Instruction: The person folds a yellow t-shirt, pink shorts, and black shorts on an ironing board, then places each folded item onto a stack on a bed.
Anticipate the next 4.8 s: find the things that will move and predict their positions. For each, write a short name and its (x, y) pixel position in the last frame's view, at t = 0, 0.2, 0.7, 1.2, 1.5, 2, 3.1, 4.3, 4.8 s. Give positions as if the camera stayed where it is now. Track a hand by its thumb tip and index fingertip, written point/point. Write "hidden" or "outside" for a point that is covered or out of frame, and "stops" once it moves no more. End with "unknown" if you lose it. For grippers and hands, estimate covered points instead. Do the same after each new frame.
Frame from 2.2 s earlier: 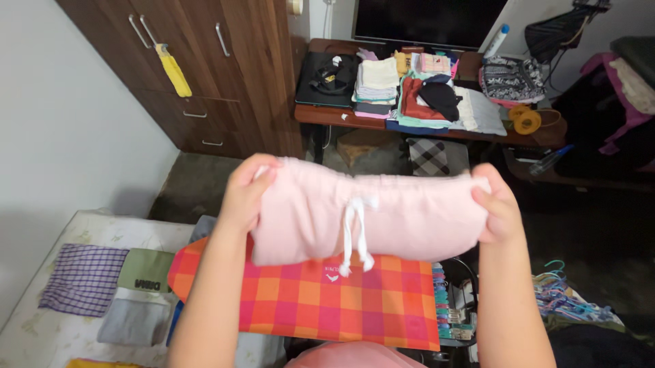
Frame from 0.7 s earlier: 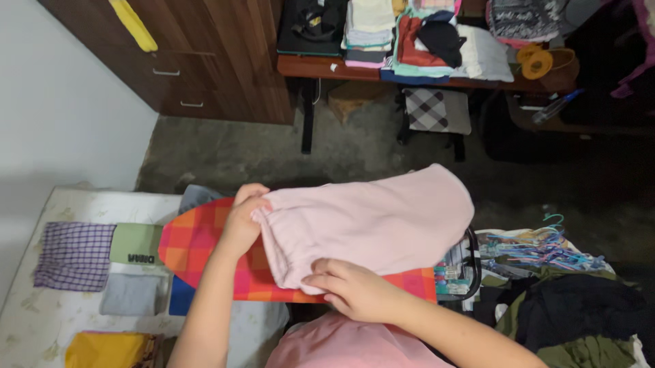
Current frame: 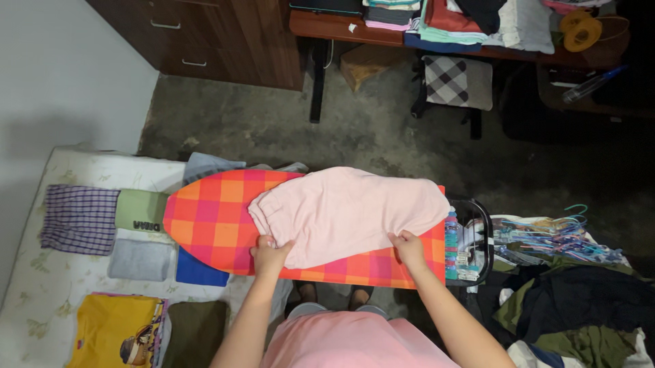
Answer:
pink drawstring shorts: (346, 215) (345, 216) (342, 219) (347, 205) (344, 169) (350, 193) (335, 236) (336, 242) (345, 184)
left hand: (292, 244)/(270, 241) (287, 248)/(283, 249) (277, 246)/(272, 240) (265, 206)/(251, 184) (255, 138)/(254, 122) (263, 126)/(262, 97) (249, 241)/(246, 235) (257, 216)/(244, 205) (236, 179)/(229, 167)
right hand: (389, 233)/(397, 245) (384, 234)/(394, 238) (381, 251)/(381, 247) (424, 223)/(421, 216) (433, 192)/(433, 182) (423, 219)/(427, 213) (389, 242)/(390, 242) (399, 211)/(400, 204) (466, 189)/(467, 182)

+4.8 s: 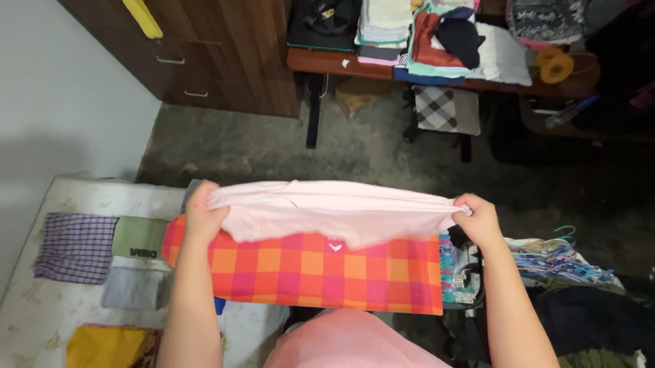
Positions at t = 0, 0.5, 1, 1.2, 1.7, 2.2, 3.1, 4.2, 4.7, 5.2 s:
pink drawstring shorts: (336, 210) (349, 236) (332, 252) (329, 252) (330, 250) (329, 250) (332, 241) (334, 250) (334, 243) (331, 240)
left hand: (228, 207)/(221, 195) (222, 223)/(221, 204) (245, 217)/(226, 209) (254, 251)/(223, 239) (251, 248)/(227, 244) (268, 299)/(277, 282) (365, 273)/(356, 268) (356, 310)/(362, 306) (362, 275)/(359, 272) (365, 271)/(363, 269)
right hand: (454, 213)/(454, 206) (494, 235)/(496, 232) (415, 219)/(428, 211) (409, 256)/(426, 244) (418, 259)/(427, 245) (364, 307)/(358, 291) (411, 293)/(405, 284) (431, 302)/(425, 293) (432, 288)/(425, 282) (422, 268)/(432, 267)

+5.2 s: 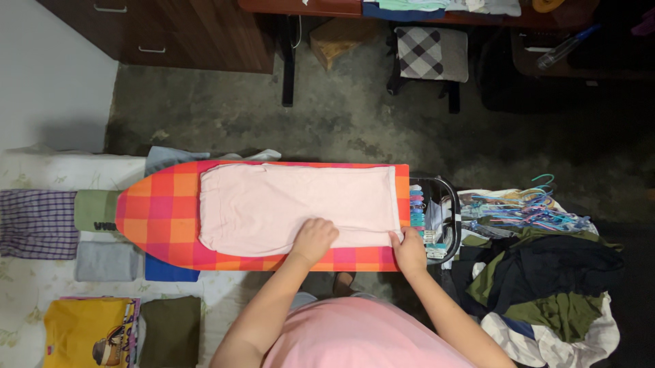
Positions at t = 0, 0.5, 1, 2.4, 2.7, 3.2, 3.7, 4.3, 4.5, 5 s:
pink drawstring shorts: (299, 208) (301, 210) (295, 213) (297, 210) (286, 215) (329, 202) (321, 206) (287, 229) (287, 229) (292, 227)
left hand: (333, 238)/(331, 235) (329, 262)/(332, 238) (240, 260)/(244, 250) (228, 243)/(218, 226) (216, 263)/(205, 245) (356, 242)/(362, 213) (274, 216)/(266, 200) (259, 239)/(242, 225) (264, 221)/(245, 207) (259, 211)/(250, 201)
right hand: (391, 233)/(402, 231) (359, 256)/(353, 247) (315, 249)/(313, 242) (290, 267)/(292, 244) (286, 275)/(282, 249) (290, 264)/(290, 242) (329, 262)/(324, 250) (313, 219)/(325, 206) (307, 211)/(321, 197) (331, 179)/(327, 183)

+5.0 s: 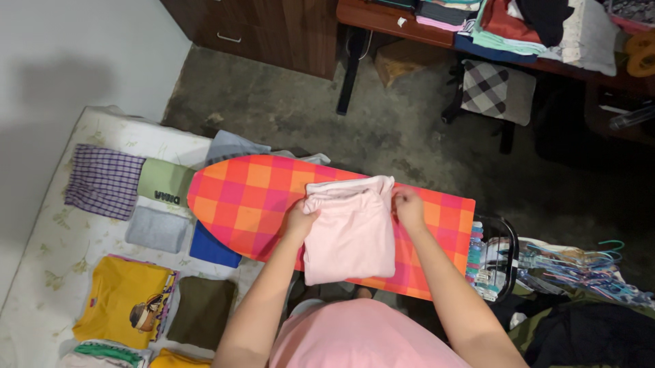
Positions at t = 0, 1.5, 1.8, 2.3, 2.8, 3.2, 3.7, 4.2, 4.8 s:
pink drawstring shorts: (349, 232) (351, 232) (350, 229) (348, 228) (346, 230) (347, 229) (345, 232) (349, 231) (315, 232)
left hand: (320, 210)/(311, 198) (360, 205)/(360, 187) (353, 195)/(350, 172) (319, 249)/(303, 241) (309, 242)/(306, 241) (318, 243)/(310, 234) (315, 220)/(297, 206) (317, 208)/(306, 209) (295, 227)/(299, 222)
right hand: (397, 191)/(391, 194) (365, 196)/(363, 189) (381, 192)/(387, 186) (386, 216)/(388, 216) (384, 228)/(390, 231) (380, 246)/(385, 242) (379, 216)/(387, 212) (394, 201)/(395, 202) (351, 212)/(348, 201)

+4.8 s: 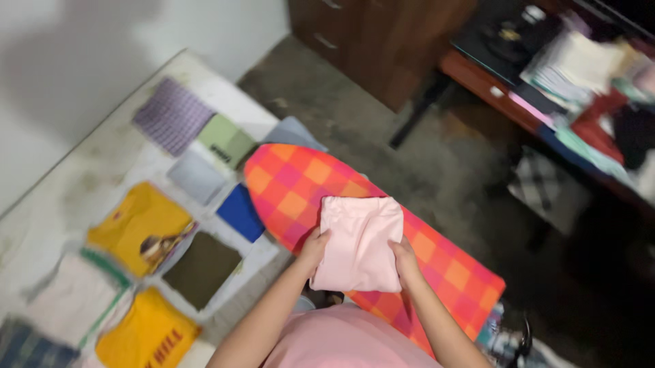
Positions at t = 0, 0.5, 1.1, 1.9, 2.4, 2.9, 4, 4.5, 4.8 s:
pink drawstring shorts: (357, 244) (254, 223) (198, 137) (160, 127) stops
left hand: (330, 232)/(334, 229) (233, 245)/(229, 231) (184, 163)/(176, 149) (196, 177)/(198, 173) (314, 250)/(313, 251) (422, 352)/(421, 350) outside outside outside
right hand: (391, 241)/(389, 229) (270, 204)/(262, 195) (206, 115)/(201, 112) (219, 170)/(215, 168) (331, 250)/(326, 244) (425, 362)/(420, 356) outside outside outside

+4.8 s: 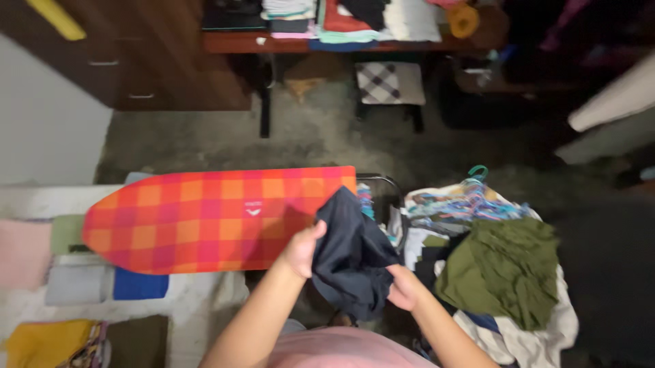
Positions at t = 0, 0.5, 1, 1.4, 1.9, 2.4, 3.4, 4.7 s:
black shorts: (350, 256) (244, 200) (228, 204) (220, 206) (217, 214) (242, 205) (239, 207) (222, 169)
left hand: (322, 223)/(347, 218) (199, 191)/(227, 177) (234, 205)/(237, 195) (206, 207)/(221, 186) (201, 196)/(220, 193) (215, 200)/(222, 202) (209, 197)/(232, 193) (252, 213)/(242, 209)
right hand: (381, 263)/(366, 258) (295, 201)/(313, 173) (256, 182)/(252, 183) (250, 223)/(252, 217) (247, 223)/(247, 217) (294, 179)/(264, 186) (279, 173)/(273, 173) (290, 154)/(287, 151)

